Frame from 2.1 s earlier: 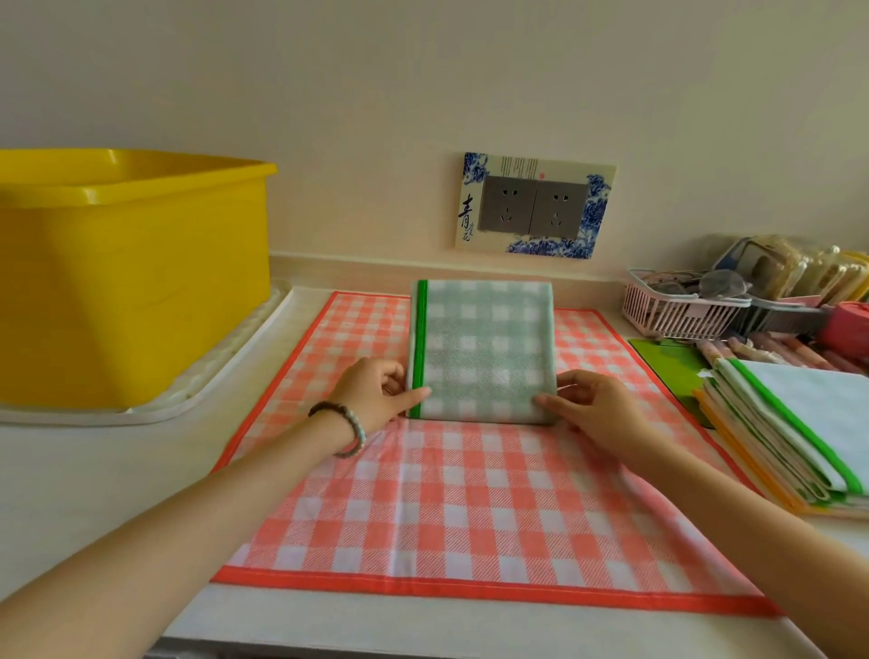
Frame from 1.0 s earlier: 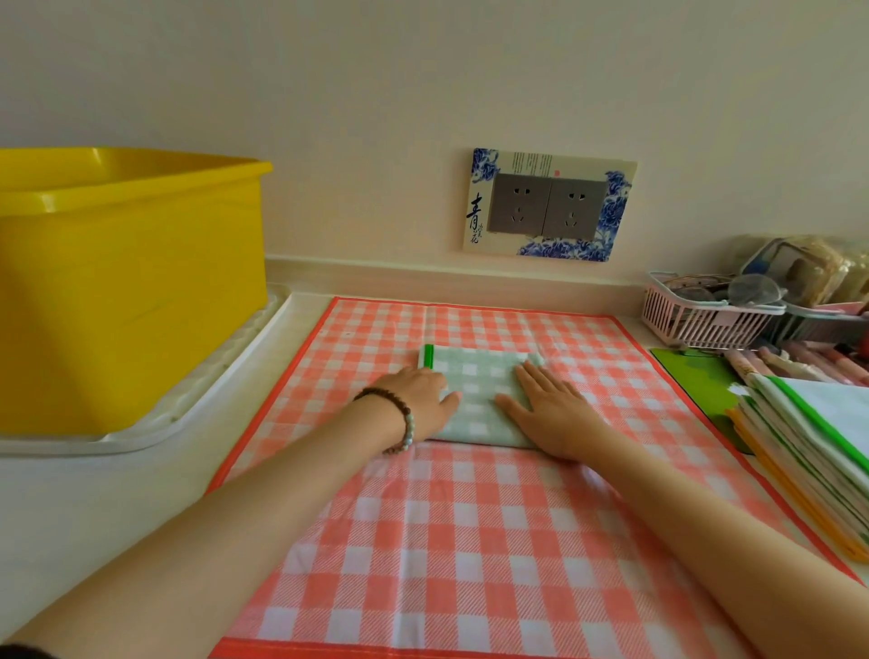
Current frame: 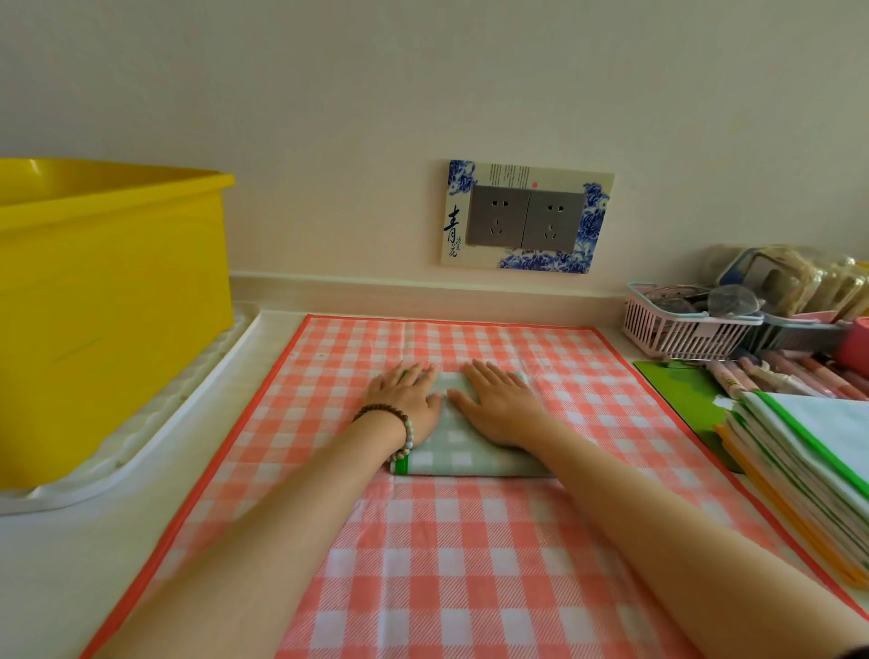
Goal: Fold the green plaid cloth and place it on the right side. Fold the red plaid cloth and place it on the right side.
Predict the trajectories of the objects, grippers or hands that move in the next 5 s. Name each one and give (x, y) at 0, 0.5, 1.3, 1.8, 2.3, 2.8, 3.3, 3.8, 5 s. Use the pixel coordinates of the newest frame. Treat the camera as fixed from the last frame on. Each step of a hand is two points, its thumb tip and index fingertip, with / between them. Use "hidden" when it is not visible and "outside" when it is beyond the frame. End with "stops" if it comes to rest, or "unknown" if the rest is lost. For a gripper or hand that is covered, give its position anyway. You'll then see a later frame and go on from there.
green plaid cloth: (468, 428) (477, 421) (477, 400) (596, 363) outside outside outside (861, 445) (861, 445)
red plaid cloth: (455, 486) (455, 486) (455, 486) (455, 486) (455, 486) (455, 486) (455, 486) (455, 486) (471, 465)
left hand: (436, 387)/(432, 359) (443, 384)/(424, 354) (431, 414)/(386, 369) (527, 359)/(531, 378) (819, 396)/(826, 406) (846, 447)/(829, 460) (839, 453)/(789, 460) (758, 480)/(692, 439) outside
right hand: (452, 388)/(464, 360) (503, 392)/(525, 368) (504, 391)/(511, 388) (645, 354)/(634, 319) outside outside outside (844, 451)/(818, 370) outside/(587, 651)

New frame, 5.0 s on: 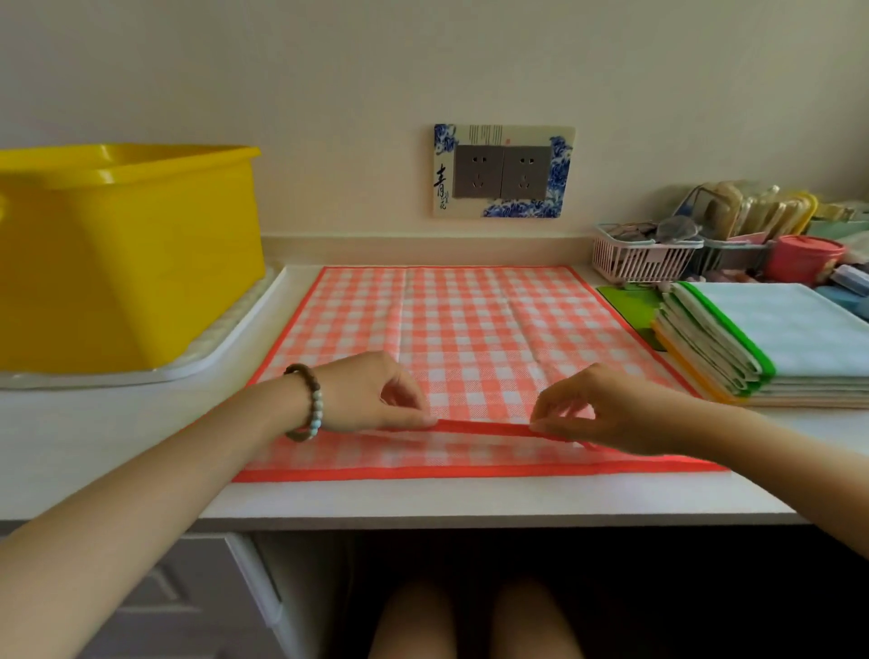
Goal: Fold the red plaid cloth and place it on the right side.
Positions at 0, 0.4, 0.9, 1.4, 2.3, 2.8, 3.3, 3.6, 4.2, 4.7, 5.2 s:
red plaid cloth: (455, 347) (466, 341) (463, 333) (455, 327) (451, 329) (453, 325) (452, 325) (451, 324) (454, 321) (460, 339) (472, 328)
left hand: (439, 421)/(409, 435) (427, 276)/(420, 280) (454, 339)/(446, 301) (444, 344)/(433, 318) (452, 350)/(432, 318) (452, 351)/(432, 319) (391, 346)/(383, 319) (396, 351)/(382, 323) (401, 337)/(402, 347) (403, 313)/(397, 324) (427, 291)/(437, 289)
right hand: (532, 427)/(523, 429) (516, 276)/(510, 274) (491, 278)/(490, 282) (451, 311)/(448, 306) (563, 327)/(570, 310) (457, 343)/(447, 323) (457, 345)/(448, 323) (457, 345)/(447, 322) (471, 354)/(461, 335) (522, 328)/(520, 342) (508, 296)/(513, 297)

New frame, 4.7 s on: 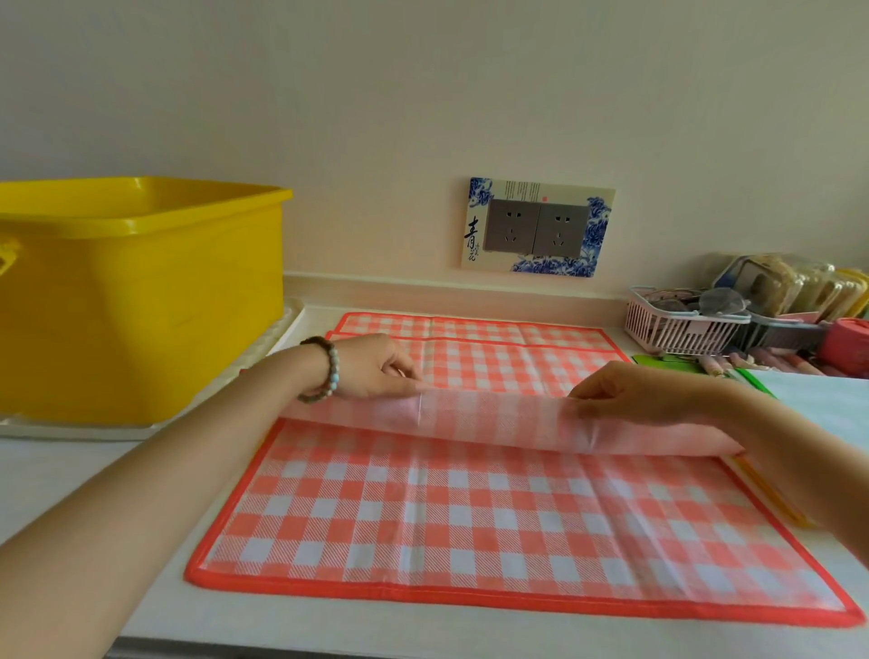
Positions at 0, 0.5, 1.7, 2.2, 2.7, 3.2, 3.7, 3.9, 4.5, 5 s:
red plaid cloth: (486, 408) (498, 390) (476, 388) (480, 391) (479, 388) (477, 389) (485, 388) (480, 390) (453, 399) (481, 420)
left hand: (430, 385)/(423, 396) (459, 361)/(469, 358) (471, 412)/(459, 374) (472, 410)/(460, 374) (472, 411)/(458, 375) (412, 391)/(389, 358) (468, 358)/(451, 341) (489, 361)/(462, 350) (455, 324)/(454, 321) (435, 358)/(431, 366)
right hand: (562, 412)/(560, 428) (544, 368)/(548, 368) (479, 384)/(482, 362) (606, 398)/(611, 376) (482, 399)/(485, 373) (482, 402)/(485, 374) (483, 402)/(486, 372) (482, 400)/(486, 373) (513, 369)/(528, 339) (521, 396)/(527, 390)

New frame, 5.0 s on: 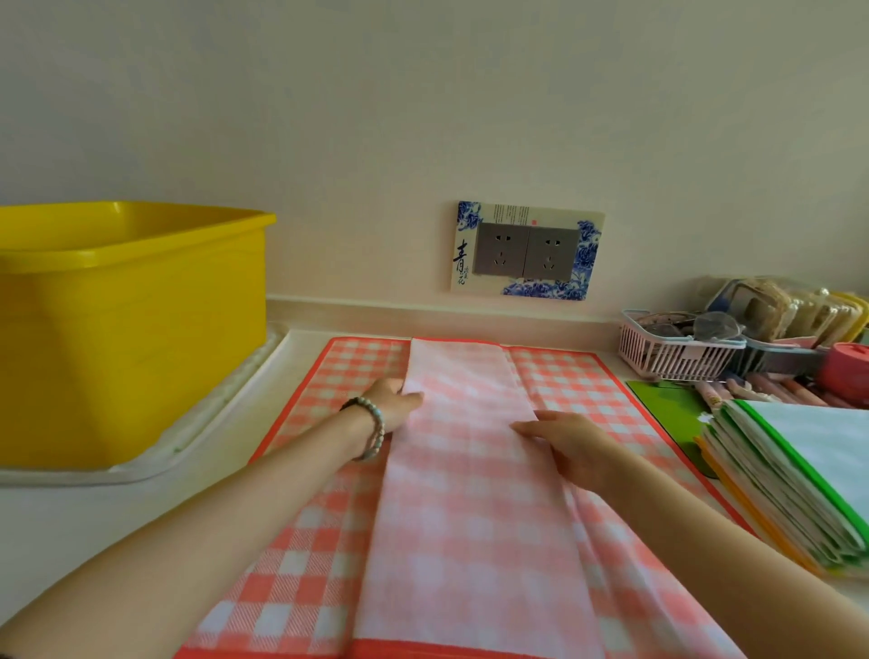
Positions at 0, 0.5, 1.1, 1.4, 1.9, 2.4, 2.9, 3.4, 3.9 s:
red plaid cloth: (468, 455) (472, 468) (468, 474) (471, 475) (473, 399) (459, 414) (462, 413) stops
left hand: (421, 388)/(416, 396) (423, 495)/(431, 438) (395, 644)/(422, 473) (420, 562)/(420, 471) (422, 457)/(404, 431) (445, 479)/(456, 436) (447, 512)/(456, 458) (446, 524)/(453, 458) (439, 496)/(431, 440)
right hand: (510, 429)/(517, 422) (562, 443)/(538, 416) (572, 528)/(518, 490) (560, 509)/(522, 486) (542, 442)/(537, 439) (489, 475)/(471, 438) (492, 511)/(463, 464) (554, 496)/(524, 461) (533, 473)/(500, 443)

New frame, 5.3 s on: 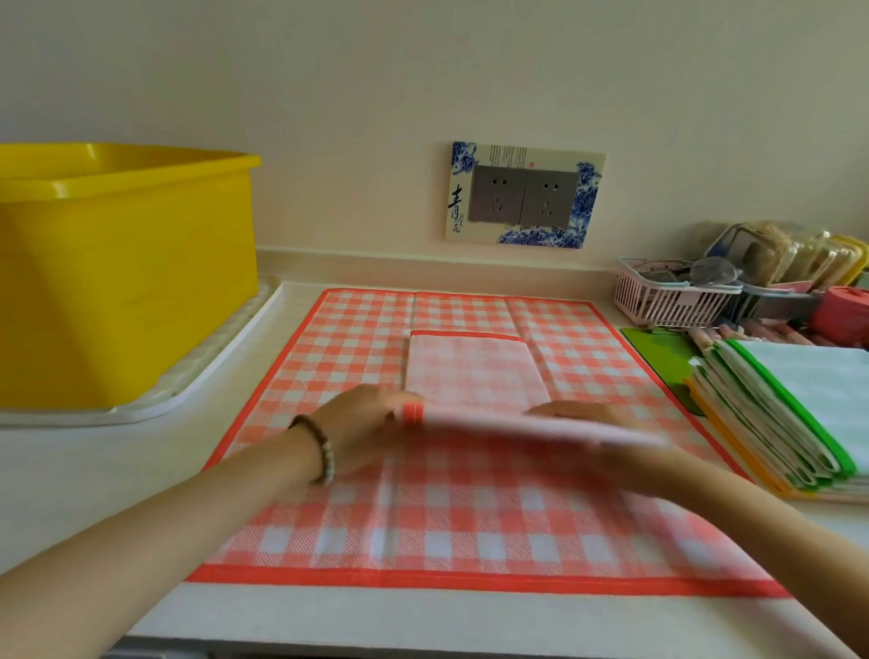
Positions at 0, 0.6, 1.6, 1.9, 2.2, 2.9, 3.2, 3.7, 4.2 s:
red plaid cloth: (478, 394) (476, 368) (471, 377) (472, 377) (472, 380) (476, 382) (480, 378) (478, 375) (483, 348)
left hand: (427, 419)/(429, 417) (433, 382)/(407, 332) (447, 381)/(436, 351) (446, 340)/(440, 319) (444, 347)/(439, 326) (445, 349)/(438, 327) (446, 341)/(433, 321) (448, 371)/(420, 342) (445, 347)/(408, 319)
right hand: (542, 439)/(517, 418) (519, 384)/(539, 364) (494, 368)/(500, 341) (496, 368)/(504, 340) (495, 366)/(503, 339) (493, 343)/(498, 326) (499, 340)/(514, 318) (521, 372)/(531, 356) (516, 348)/(522, 322)

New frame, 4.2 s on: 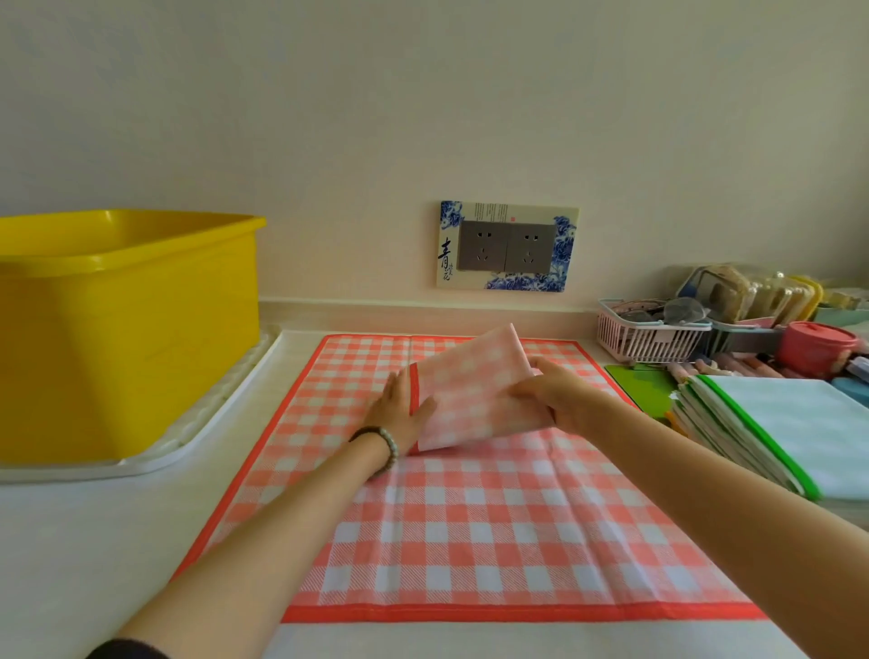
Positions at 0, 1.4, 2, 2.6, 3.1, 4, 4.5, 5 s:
red plaid cloth: (475, 390) (783, 422) (801, 417) stops
red plaid cloth: (464, 459) (464, 459) (464, 459) (476, 445) (464, 425) (464, 399) (459, 407) (453, 404)
left hand: (439, 390)/(403, 364) (753, 417)/(731, 426) (658, 456)/(594, 398) (433, 622)/(443, 517) (443, 489)/(430, 501) (450, 390)/(443, 346) (439, 427)/(433, 396) (436, 423)/(424, 393)
right hand: (505, 389)/(510, 364) (850, 420)/(859, 412) (702, 412)/(698, 353) (530, 609)/(498, 548) (536, 495)/(530, 490) (487, 360)/(488, 356) (459, 393)/(451, 378) (603, 402)/(647, 369)

